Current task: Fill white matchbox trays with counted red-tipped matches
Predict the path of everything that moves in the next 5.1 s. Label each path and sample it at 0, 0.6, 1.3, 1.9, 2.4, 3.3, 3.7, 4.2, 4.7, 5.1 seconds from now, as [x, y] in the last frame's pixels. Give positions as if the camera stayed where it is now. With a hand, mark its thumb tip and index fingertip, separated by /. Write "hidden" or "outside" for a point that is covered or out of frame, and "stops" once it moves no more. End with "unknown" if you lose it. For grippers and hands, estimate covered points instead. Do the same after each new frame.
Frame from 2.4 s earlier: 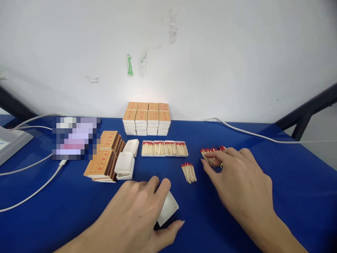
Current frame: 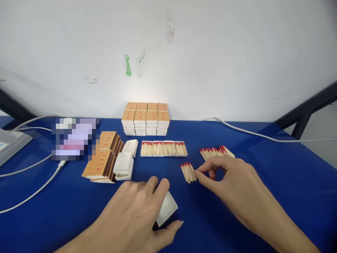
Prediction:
red-tipped match: hidden hidden [199, 158] [202, 161] [194, 168] [194, 169] hidden hidden hidden hidden
right hand: [196, 170]/[199, 177] [208, 156]/[207, 160] [204, 162]/[204, 168] [206, 166]/[205, 170] [196, 171]/[198, 181] [194, 167]/[199, 179] [192, 167]/[200, 178] [187, 167]/[195, 172] [190, 166]/[194, 167] [206, 157]/[207, 156]

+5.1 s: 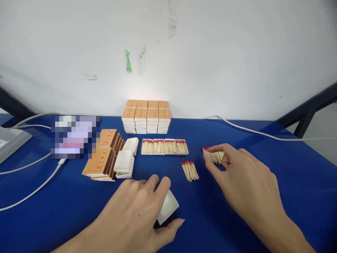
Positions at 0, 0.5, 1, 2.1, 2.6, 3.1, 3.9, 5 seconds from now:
red-tipped match: hidden hidden [201, 156] [193, 164] hidden hidden hidden hidden
right hand: [207, 155]/[208, 154] [213, 158]/[208, 158] [209, 161]/[208, 164] [197, 171]/[203, 180] [196, 168]/[205, 180] [194, 162]/[201, 174] [212, 159]/[208, 161] [202, 162]/[207, 171]

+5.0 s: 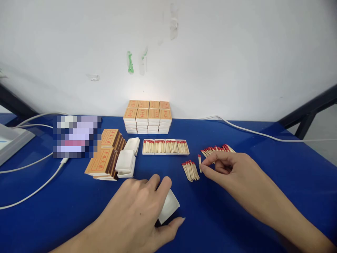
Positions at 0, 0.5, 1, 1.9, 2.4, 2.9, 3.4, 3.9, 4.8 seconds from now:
red-tipped match: [200, 163] [197, 167] [195, 168] hidden hidden hidden hidden hidden hidden
right hand: [203, 162]/[208, 171] [197, 167]/[203, 177] [197, 167]/[203, 178] [198, 166]/[204, 175] [197, 163]/[190, 158] [197, 161]/[190, 163] [209, 158]/[213, 170] [200, 165]/[206, 174] [183, 167]/[200, 167]

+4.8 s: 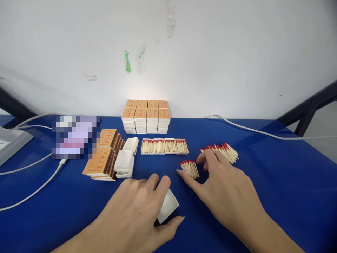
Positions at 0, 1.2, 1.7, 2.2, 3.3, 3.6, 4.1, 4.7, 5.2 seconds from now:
white matchbox tray: [167, 206] [168, 206] [175, 206] stops
left hand: [169, 208]/[164, 199] [168, 208]/[165, 201] [175, 219]/[171, 199] [173, 218]/[170, 201] [172, 214]/[170, 200] [171, 214]/[169, 201] stops
right hand: [182, 167]/[199, 166] [187, 170]/[187, 169] [187, 171]/[186, 167] [211, 151]/[211, 155] [198, 161]/[197, 167] [203, 163]/[198, 170] [199, 161]/[195, 167] [210, 153]/[207, 157] [211, 153]/[208, 158]

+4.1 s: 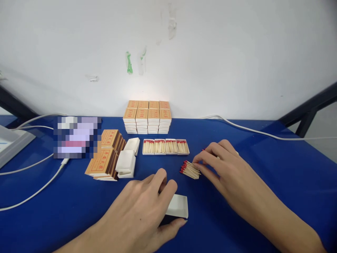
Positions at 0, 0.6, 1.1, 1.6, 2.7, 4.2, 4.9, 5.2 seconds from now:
right hand: [200, 162]/[196, 167] [211, 153]/[208, 158] [212, 154]/[209, 158] [211, 154]/[209, 157] [200, 157]/[199, 162] [194, 162]/[195, 167] [187, 173]/[188, 168] [187, 174]/[188, 168]

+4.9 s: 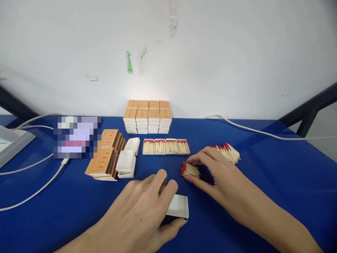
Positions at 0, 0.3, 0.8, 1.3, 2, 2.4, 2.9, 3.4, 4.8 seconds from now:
small bunch of red-tipped matches: [190, 170] [190, 171] [190, 171] [190, 174] [188, 174] [186, 174] [188, 174] [189, 175] [175, 203]
left hand: [170, 212]/[172, 201] [171, 213]/[171, 201] [172, 214]/[171, 201] [172, 213]/[171, 201] [172, 213]/[170, 202] [172, 214]/[170, 203] [170, 215]/[171, 197] [165, 217]/[171, 198] [169, 215]/[163, 202]
right hand: [187, 173]/[188, 168] [188, 174]/[188, 168] [188, 174]/[188, 169] [190, 178]/[189, 175] [193, 175]/[191, 178] [191, 174]/[188, 180] [192, 175]/[191, 183] [193, 176]/[190, 183] [191, 212]/[193, 222]

